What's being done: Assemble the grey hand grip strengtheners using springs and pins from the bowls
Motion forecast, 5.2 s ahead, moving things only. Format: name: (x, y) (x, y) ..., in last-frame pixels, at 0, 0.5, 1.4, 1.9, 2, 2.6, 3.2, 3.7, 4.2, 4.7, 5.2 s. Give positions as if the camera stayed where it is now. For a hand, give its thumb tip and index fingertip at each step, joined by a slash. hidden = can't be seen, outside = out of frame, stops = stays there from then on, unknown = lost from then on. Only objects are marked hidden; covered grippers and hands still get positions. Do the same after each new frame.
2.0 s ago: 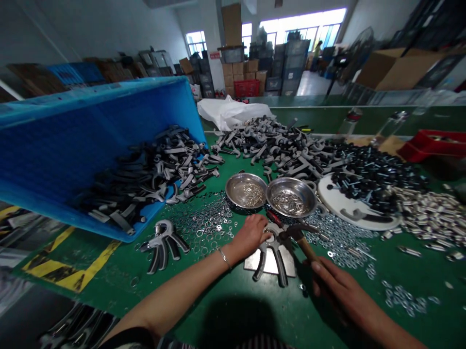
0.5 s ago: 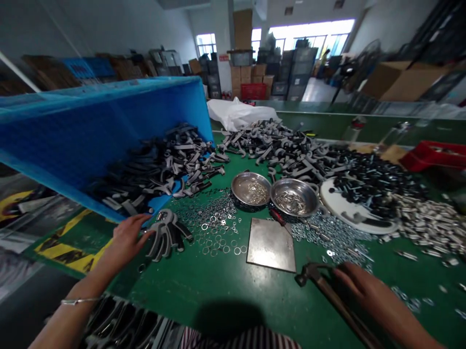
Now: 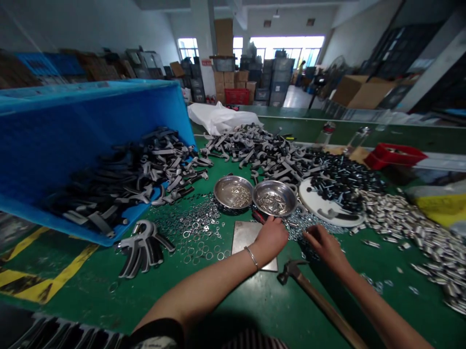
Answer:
grey and black spring-holder handle: hidden hidden hidden hidden hidden (172, 187) (237, 259) (203, 280) (207, 243) (243, 249) (251, 253)
steel coil spring: hidden hidden (259, 262) (258, 256) (259, 251) (262, 241) (254, 259) (196, 264) (201, 237) (235, 238) (242, 239)
left hand: (285, 238)/(283, 239) (289, 237)/(287, 238) (259, 261)/(260, 257) (257, 266)/(258, 261) (248, 257)/(249, 247) (175, 189)/(171, 188) (242, 266)/(240, 250) (206, 266)/(213, 269) (209, 236)/(217, 238) (243, 238)/(244, 239) (250, 241)/(250, 245)
right hand: (305, 233)/(308, 235) (306, 239)/(304, 242) (265, 257)/(266, 264) unknown

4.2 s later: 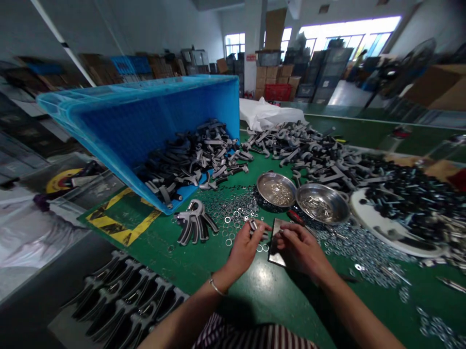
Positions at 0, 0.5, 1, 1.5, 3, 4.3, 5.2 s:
grey and black spring-holder handle: (258, 233) (288, 247) (291, 253) (296, 246) (301, 267) (292, 266) (295, 272)
steel coil spring: (253, 226) (281, 234) (284, 238) (290, 236) (298, 258) (286, 253) (288, 264)
left hand: (262, 227)/(266, 231) (295, 236)/(294, 238) (301, 241)/(298, 245) (308, 236)/(306, 245) (311, 269)/(305, 267) (297, 257)/(300, 259) (305, 269)/(305, 271)
right hand: (281, 231)/(274, 232) (303, 248)/(299, 249) (316, 264)/(306, 248) (359, 194)/(361, 194) (311, 270)/(309, 307) (304, 272)/(304, 285) (312, 275)/(308, 300)

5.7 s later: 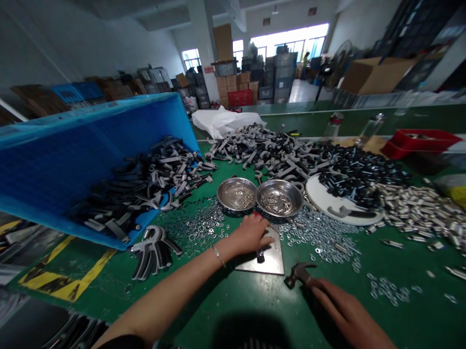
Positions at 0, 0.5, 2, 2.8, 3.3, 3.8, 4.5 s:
wooden-handled claw hammer: (322, 298) (325, 296) (318, 258) (289, 261) (313, 263) stops
grey and black spring-holder handle: (259, 252) (254, 247) (260, 252) (258, 250) (252, 247) (258, 244) (269, 288)
steel coil spring: (260, 253) (268, 242) (269, 240) (268, 248) (268, 253) (278, 248) (271, 256)
left hand: (273, 237)/(268, 228) (275, 204)/(276, 206) (263, 238)/(262, 239) (265, 260)/(253, 222) (251, 191)/(252, 188) (268, 176)/(265, 175) (243, 260)/(252, 267)
right hand: (313, 292)/(305, 290) (327, 307)/(327, 305) (321, 266)/(314, 253) (296, 267)/(282, 245) (270, 254)/(266, 244) (276, 243)/(273, 239) (262, 267)/(269, 277)

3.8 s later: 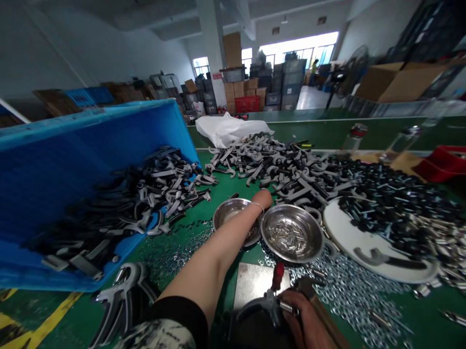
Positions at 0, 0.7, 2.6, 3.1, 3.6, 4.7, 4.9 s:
wooden-handled claw hammer: (325, 320) (325, 320) (325, 320) (325, 320) (325, 320) (355, 335) (322, 341)
grey and black spring-holder handle: (262, 305) outside (258, 326) (258, 326) (258, 326) (265, 323) (264, 322)
grey and black hooked handle: hidden outside (259, 293) (259, 293) (259, 293) (266, 294) (265, 287)
steel coil spring: (288, 307) (280, 338) (272, 301) stops
left hand: (276, 199)/(272, 196) outside (287, 239)/(286, 239) (284, 236)/(283, 238) (277, 243)/(279, 240) (263, 306)/(259, 304) (264, 314)/(259, 308)
right hand: (288, 311)/(282, 301) outside (296, 237)/(296, 236) (297, 238)/(295, 237) (278, 290)/(280, 294) outside outside/(311, 337)

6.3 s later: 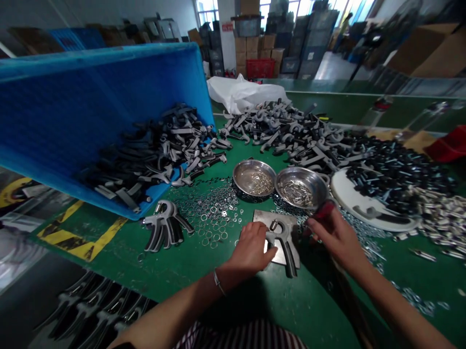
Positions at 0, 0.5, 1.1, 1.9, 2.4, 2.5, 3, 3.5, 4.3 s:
grey and black hooked handle: (287, 244) (285, 248) (286, 254) (286, 245) stops
red-handled screwdriver: (321, 214) (299, 219) (280, 214) (307, 220) stops
left hand: (274, 248)/(271, 232) (273, 247)/(269, 231) (276, 248)/(269, 232) (267, 207)/(267, 200) (256, 182)/(257, 184) (256, 181)/(257, 183) (266, 229)/(267, 227) (274, 236)/(275, 237) (269, 247)/(279, 237)
right hand: (308, 222)/(311, 219) (289, 221)/(293, 222) (275, 220)/(280, 221) (308, 215)/(309, 212) (257, 186)/(259, 180) (258, 185)/(260, 180) (275, 185)/(277, 187) (305, 251)/(302, 247) (308, 250)/(302, 247)

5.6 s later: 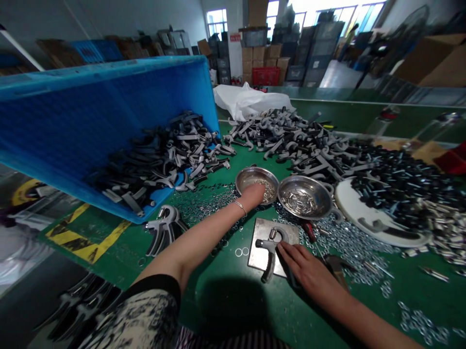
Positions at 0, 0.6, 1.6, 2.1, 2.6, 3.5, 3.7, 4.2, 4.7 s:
wooden-handled claw hammer: (342, 281) (394, 300) (332, 274) (327, 275) (310, 248) (346, 301) (345, 297) (343, 294) (343, 294)
grey and black spring-holder handle: (270, 257) (270, 257) (270, 257) (272, 257) (272, 260) (283, 269) stops
grey and black hooked handle: (285, 255) (289, 258) (289, 258) (289, 256) (290, 259) stops
left hand: (265, 193)/(265, 194) (262, 203)/(266, 202) (275, 226)/(275, 228) (276, 231)/(275, 230) (265, 247)/(267, 242) (298, 301)/(296, 300) (279, 256)/(280, 259) (281, 243)/(280, 245) (277, 252)/(280, 248)
right hand: (298, 264)/(276, 248) (387, 321)/(380, 307) (327, 284)/(321, 278) (324, 282)/(316, 275) (307, 252)/(301, 245) (336, 298)/(326, 285) (337, 296)/(327, 283) (333, 292)/(324, 280) (334, 292)/(324, 281)

